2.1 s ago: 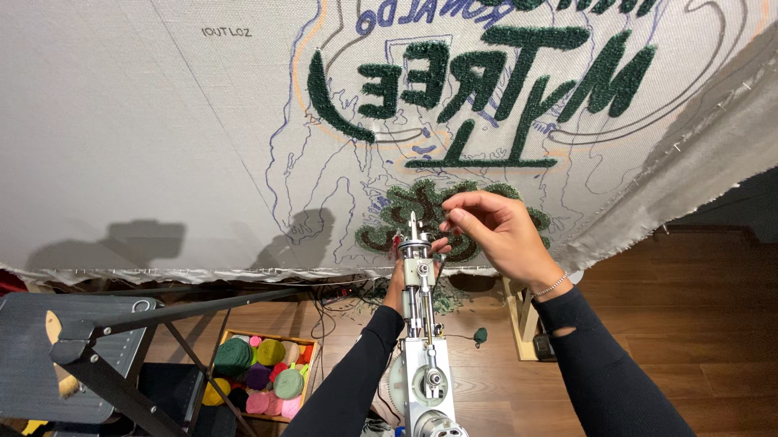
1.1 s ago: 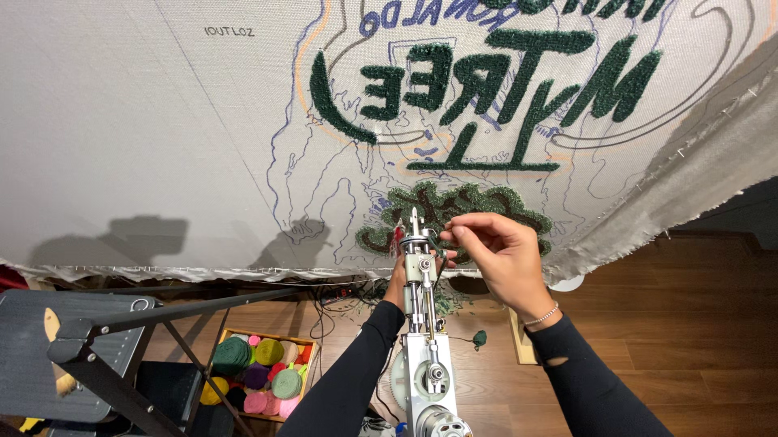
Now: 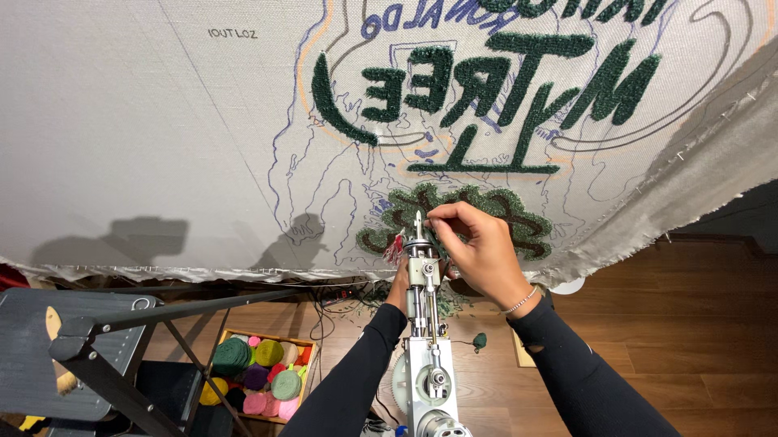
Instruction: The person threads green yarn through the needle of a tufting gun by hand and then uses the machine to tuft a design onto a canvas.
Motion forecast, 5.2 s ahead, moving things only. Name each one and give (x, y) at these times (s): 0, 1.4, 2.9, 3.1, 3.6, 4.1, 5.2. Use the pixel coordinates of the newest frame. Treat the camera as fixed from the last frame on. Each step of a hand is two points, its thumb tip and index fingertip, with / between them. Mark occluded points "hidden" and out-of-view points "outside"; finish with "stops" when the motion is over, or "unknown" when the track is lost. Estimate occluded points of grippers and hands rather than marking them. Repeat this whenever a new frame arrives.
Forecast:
tufting gun: (428, 346) (402, 350) (311, 340) (300, 329) (295, 338) (332, 336) (426, 286)
green yarn strand: (432, 233) (446, 233) hidden hidden hidden hidden (479, 212)
wire needle threader with red and white tassel: (395, 245) hidden (257, 190) (235, 173) (253, 180) stops
left hand: (414, 252)/(436, 262) (410, 269)/(415, 259) (315, 265)/(304, 272) (316, 265)/(296, 280) (309, 266)/(290, 283) (300, 273)/(313, 275) (349, 233)/(347, 249)
right hand: (438, 221)/(435, 213) (495, 240)/(496, 238) (293, 127)/(294, 128) (261, 117)/(264, 115) (261, 126)/(267, 125) (282, 272)/(276, 271) (617, 223)/(605, 235)

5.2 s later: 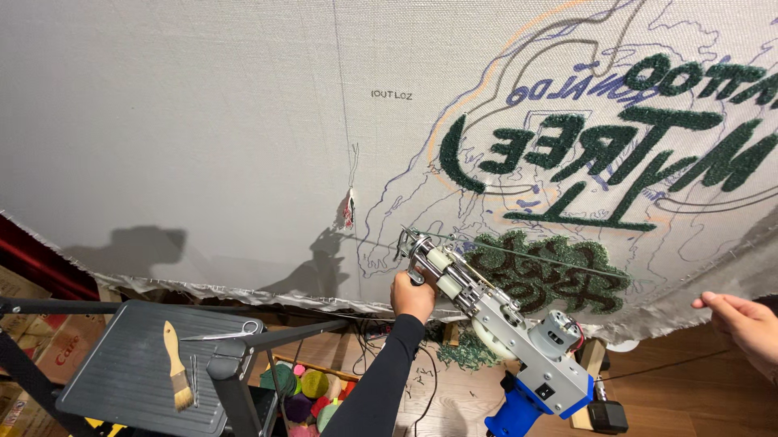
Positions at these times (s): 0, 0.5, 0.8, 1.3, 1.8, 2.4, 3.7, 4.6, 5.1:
tufting gun: (504, 334) (487, 344) (453, 367) (433, 383) (419, 381) (433, 379) (430, 383) (440, 391) (445, 396)
green yarn strand: (547, 261) (629, 391) (550, 409) (500, 399) (502, 384) (504, 305) (549, 285) (464, 300) (480, 308)
left hand: (427, 270)/(422, 285) (432, 292)/(423, 280) (441, 288)/(452, 295) (454, 310)/(435, 324) (436, 305)/(416, 322) (457, 304)/(461, 309) (433, 295)/(450, 296) (475, 319)/(454, 322) (476, 321)/(475, 321)
right hand: (703, 293)/(687, 302) (646, 332)/(636, 342) (580, 379)/(579, 388) (519, 375)/(517, 384) (576, 318)/(562, 320) (516, 298)/(503, 302) (575, 254)/(563, 253) (488, 306)/(468, 302) (502, 305)/(485, 300)

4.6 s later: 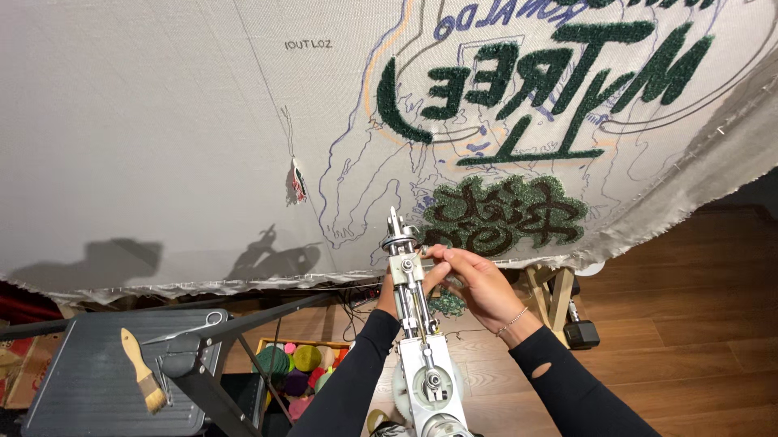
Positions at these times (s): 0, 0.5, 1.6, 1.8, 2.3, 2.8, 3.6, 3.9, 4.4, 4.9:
tufting gun: (422, 342) (426, 346) (432, 343) (429, 341) (432, 339) (434, 340) (436, 341) (438, 341) (430, 339) (429, 337)
green yarn strand: (429, 252) (447, 257) (439, 240) (438, 247) (435, 247) (432, 247) (430, 249) (429, 247) (435, 232) (421, 224)
left hand: (444, 269)/(426, 276) (445, 271)/(445, 270) (446, 273)/(451, 265) (429, 260)/(448, 254) (428, 259)/(443, 256) (424, 260)/(437, 256) (423, 265)/(428, 262) (427, 262)/(440, 262) (438, 271)/(436, 257) (408, 251)/(422, 265)
right hand: (452, 254)/(433, 253) (466, 250)/(451, 248) (455, 237)/(445, 235) (449, 252)/(440, 246) (445, 251)/(438, 244) (447, 250)/(440, 238) (428, 257)/(427, 242) (429, 238)/(425, 238) (448, 227)/(440, 213) (426, 211)/(417, 212)

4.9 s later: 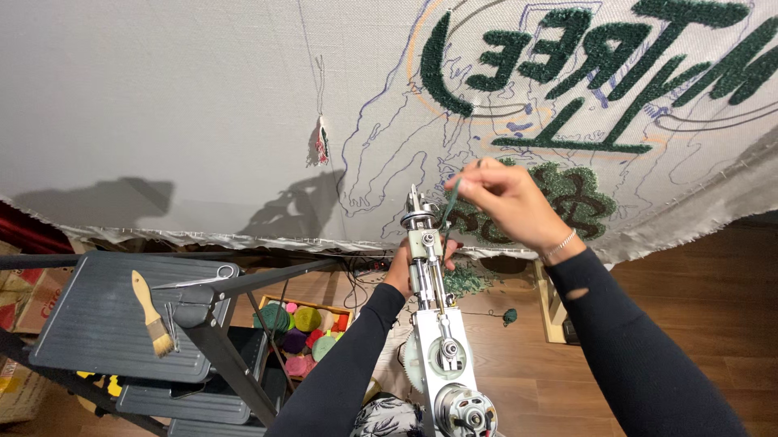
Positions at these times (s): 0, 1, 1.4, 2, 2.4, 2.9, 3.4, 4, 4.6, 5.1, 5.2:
tufting gun: (438, 318) (448, 320) (446, 320) (444, 322) (439, 323) (436, 319) (433, 322) (432, 322) (442, 323) (416, 325) (407, 328)
green yarn strand: (451, 202) (466, 189) (453, 172) (458, 230) (502, 201) (546, 214) (559, 217) (575, 211) (521, 237) (414, 234) (398, 236)
left hand: (427, 229)/(440, 245) (437, 237)/(447, 237) (434, 235)/(442, 244) (426, 240)/(443, 238) (453, 252)/(444, 257) (447, 251)/(437, 261) (447, 251)/(435, 262) (446, 253)/(434, 267) (458, 249)/(463, 239) (422, 254)/(421, 246) (408, 254)/(409, 249)
right hand: (460, 189)/(448, 189) (478, 121)/(469, 145) (464, 159)/(451, 162) (460, 263)/(455, 247) (576, 172)/(563, 191) (669, 140)/(660, 144) (686, 142)/(673, 142) (717, 143)/(708, 152) (550, 206)/(545, 198) (426, 245)/(419, 239) (411, 244)/(404, 240)

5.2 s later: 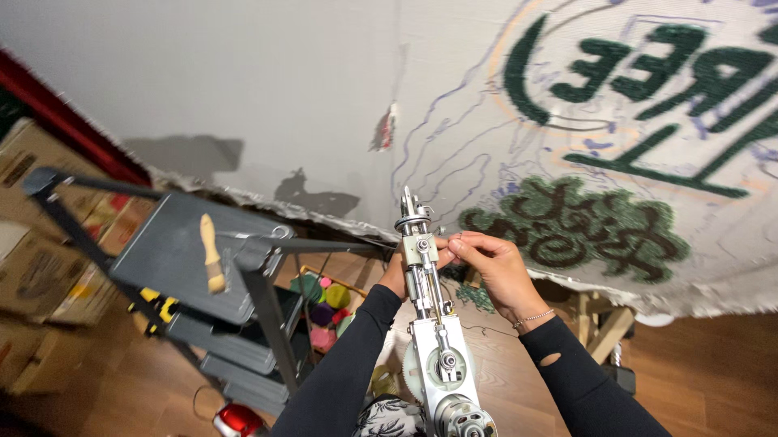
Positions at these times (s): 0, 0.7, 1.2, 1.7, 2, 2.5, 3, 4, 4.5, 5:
tufting gun: (435, 327) (358, 382) (326, 421) (320, 408) (326, 397) (357, 375) (401, 362) (466, 365) (464, 358) (466, 354)
green yarn strand: (446, 234) (343, 282) (290, 321) (283, 315) (293, 299) (323, 284) (408, 280) (489, 298) (487, 290) (485, 288)
metal scissors: (253, 235) (253, 235) (253, 235) (279, 220) (283, 191) (390, 282) (458, 339) (567, 364) (544, 337) (534, 326)
left hand: (452, 255)/(453, 250) (336, 290)/(340, 284) (285, 331)/(293, 324) (276, 324)/(284, 317) (285, 309)/(293, 301) (335, 289)/(338, 291) (400, 269)/(390, 273) (482, 276)/(476, 277) (484, 273)/(479, 277) (482, 269)/(479, 270)
right hand: (458, 245)/(450, 240) (364, 251)/(354, 252) (314, 204)/(316, 202) (327, 203)/(326, 198) (343, 190)/(342, 179) (413, 274)/(405, 280) (473, 346)/(475, 349) (540, 362)/(540, 374) (518, 342)/(521, 357) (511, 335)/(512, 348)

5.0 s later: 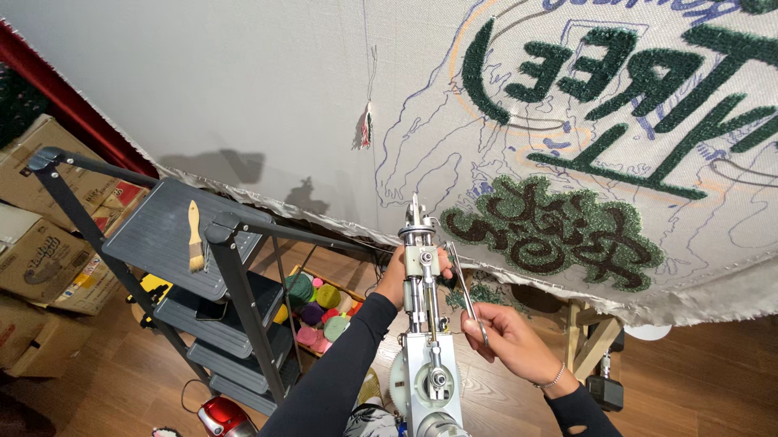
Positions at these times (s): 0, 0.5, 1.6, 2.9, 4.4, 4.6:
tufting gun: (427, 340) (430, 338) (302, 385) (342, 376) (436, 385) (440, 382)
green yarn strand: (449, 278) (451, 275) hidden (302, 285) (496, 259) (510, 258)
metal scissors: (468, 300) (476, 292) (267, 189) (211, 234) hidden hidden
left hand: (445, 259)/(444, 261) (447, 259)/(446, 258) (271, 302)/(278, 299) (332, 285)/(337, 291) (448, 283)/(435, 305) (452, 285)/(446, 299)
right hand: (467, 321)/(469, 335) (472, 321)/(479, 335) (296, 192)/(293, 190) (315, 289)/(304, 288) (540, 227)/(559, 240) (567, 205)/(559, 236)

